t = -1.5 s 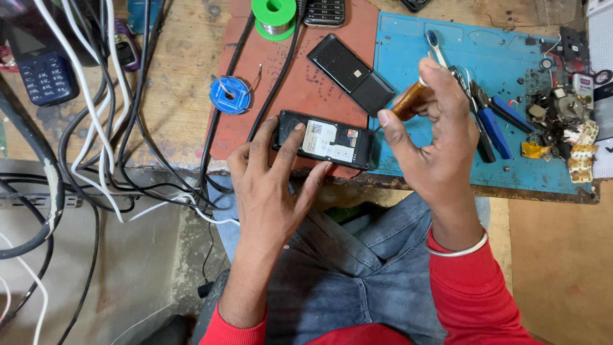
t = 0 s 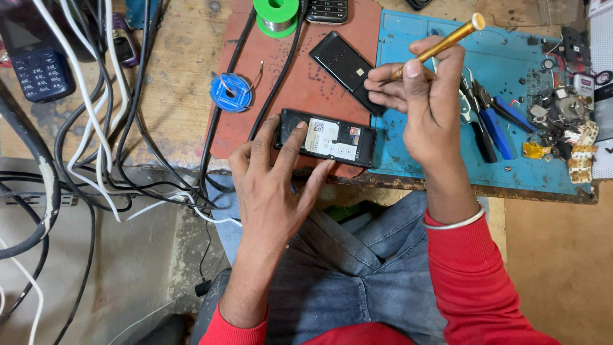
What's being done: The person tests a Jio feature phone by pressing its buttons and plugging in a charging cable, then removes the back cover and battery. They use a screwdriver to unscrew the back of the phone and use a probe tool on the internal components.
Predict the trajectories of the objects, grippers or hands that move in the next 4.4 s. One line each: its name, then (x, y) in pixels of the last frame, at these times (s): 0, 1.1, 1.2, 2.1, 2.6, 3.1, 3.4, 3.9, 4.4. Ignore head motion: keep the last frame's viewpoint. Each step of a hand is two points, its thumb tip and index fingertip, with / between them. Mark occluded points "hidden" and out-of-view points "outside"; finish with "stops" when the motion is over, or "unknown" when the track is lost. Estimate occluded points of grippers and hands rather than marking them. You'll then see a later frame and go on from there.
gold precision screwdriver: (431, 52) (424, 130) (418, 131) (406, 126) (409, 128) (421, 123) (459, 63) (415, 40) (371, 74)
right hand: (415, 63)/(413, 55) (397, 147)/(470, 109) (391, 150)/(455, 108) (393, 142)/(435, 105) (388, 143)/(439, 104) (404, 138)/(464, 101) (437, 83)/(508, 45) (407, 49)/(426, 17) (359, 97)/(421, 38)

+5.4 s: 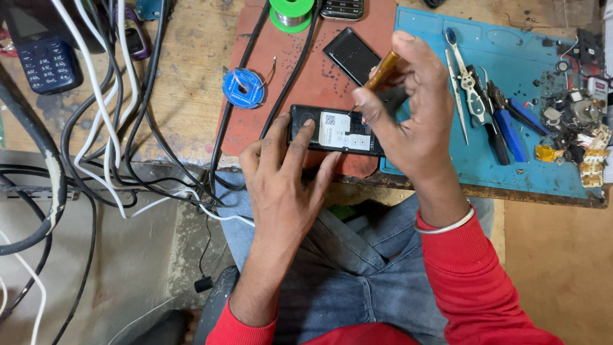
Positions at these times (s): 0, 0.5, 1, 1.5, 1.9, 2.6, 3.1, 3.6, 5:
gold precision screwdriver: (379, 75) (382, 74) (382, 78) (409, 68) (456, 44) (388, 119) (373, 133) (377, 126) (381, 118)
right hand: (363, 96)/(407, 37) (367, 92)/(409, 35) (366, 99)/(414, 41) (390, 84)/(468, 32) (438, 57)/(467, 34) (371, 138)/(442, 86) (358, 148)/(399, 113) (372, 137)/(410, 103) (369, 136)/(420, 81)

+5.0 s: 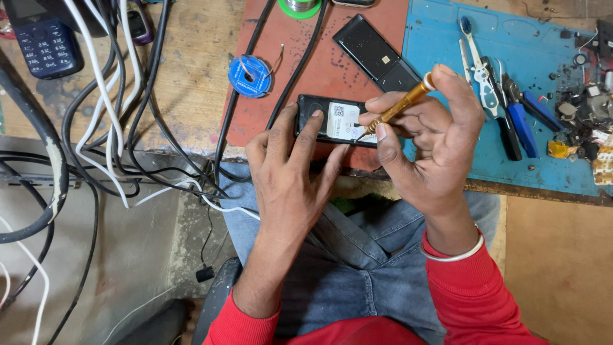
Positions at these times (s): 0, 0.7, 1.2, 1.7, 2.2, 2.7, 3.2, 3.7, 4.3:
gold precision screwdriver: (396, 109) (470, 30) (461, 29) (464, 34) (437, 48) (334, 65) (318, 70) (318, 62) (317, 63)
left hand: (340, 151)/(315, 114) (341, 150)/(314, 113) (342, 150)/(315, 113) (341, 152)/(314, 115) (342, 150)/(293, 101) (339, 154)/(279, 99) (335, 155)/(303, 121) stops
right hand: (381, 128)/(440, 70) (456, 40)/(484, 14) (469, 35)/outside (455, 44)/(483, 11) (417, 61)/(460, 24) (323, 86)/(365, 21) (312, 93)/(334, 36) (313, 81)/(340, 24) (313, 85)/(335, 22)

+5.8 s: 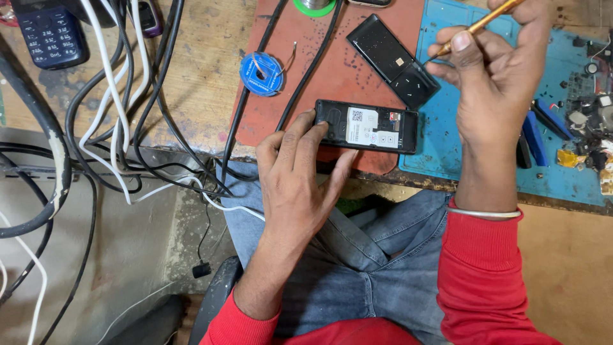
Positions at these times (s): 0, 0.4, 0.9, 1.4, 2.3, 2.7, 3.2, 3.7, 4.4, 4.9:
gold precision screwdriver: (476, 27) (461, 28) (454, 44) (350, 107) (332, 115) (337, 109) (334, 114) (336, 114) (350, 106) (369, 94)
left hand: (350, 156)/(322, 123) (352, 154)/(324, 123) (351, 156)/(299, 104) (343, 160)/(292, 104) (340, 164)/(290, 104) (344, 162)/(293, 105) (345, 160)/(293, 103) (342, 166)/(295, 101) (342, 162)/(295, 102) (349, 157)/(296, 101)
right hand: (461, 36)/(499, 12) (460, 34)/(496, 2) (420, 77)/(497, 24) (337, 132)/(385, 75) (326, 129)/(346, 78) (329, 126)/(356, 82) (329, 128)/(353, 71) (331, 131)/(360, 86) (340, 132)/(381, 77) (357, 115)/(419, 51)

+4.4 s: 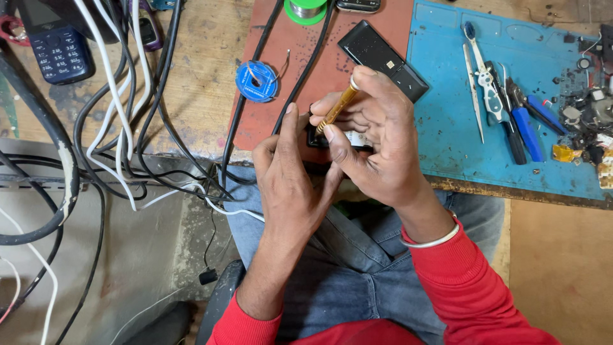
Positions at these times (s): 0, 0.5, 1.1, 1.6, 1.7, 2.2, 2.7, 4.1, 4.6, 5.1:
gold precision screwdriver: (337, 108) (353, 96) (478, 13) (468, 15) (466, 16) (460, 20) (492, 67) (447, 106) stops
left hand: (336, 163)/(287, 107) (343, 158)/(287, 105) (346, 157)/(288, 106) (346, 157)/(291, 107) (346, 158)/(292, 106) (345, 157)/(295, 106) (345, 155)/(296, 105) (346, 156)/(300, 106) stops
right hand: (330, 133)/(363, 80) (345, 117)/(397, 54) (455, 29)/outside (455, 23)/outside (455, 24)/outside (456, 23)/outside (481, 97)/(487, 81) (452, 79)/(458, 68) (484, 108)/(497, 105) (485, 115)/(497, 106)

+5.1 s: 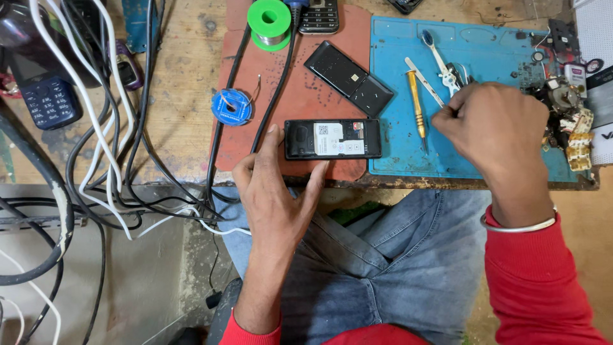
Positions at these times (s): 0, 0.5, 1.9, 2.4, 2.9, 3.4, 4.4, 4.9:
black feature phone with open back: (332, 139) (332, 140) (333, 139) (333, 141) (333, 139) (336, 140) (294, 166) (292, 168)
thin flat metal probe tool: (436, 97) (439, 110) (436, 116) (437, 118) (422, 108) (378, 141) (431, 188) (401, 191)
left hand: (322, 168)/(271, 129) (322, 168)/(273, 128) (322, 168)/(278, 130) (324, 167)/(280, 131) (324, 168)/(280, 129) (325, 167)/(275, 127) (251, 165)/(314, 158) (252, 167)/(313, 160)
right hand: (447, 114)/(457, 105) (452, 135)/(472, 130) (431, 116)/(434, 64) (434, 134)/(443, 85) (421, 123)/(425, 118) (344, 166)/(359, 90) (442, 183)/(400, 183) (372, 198)/(386, 171)

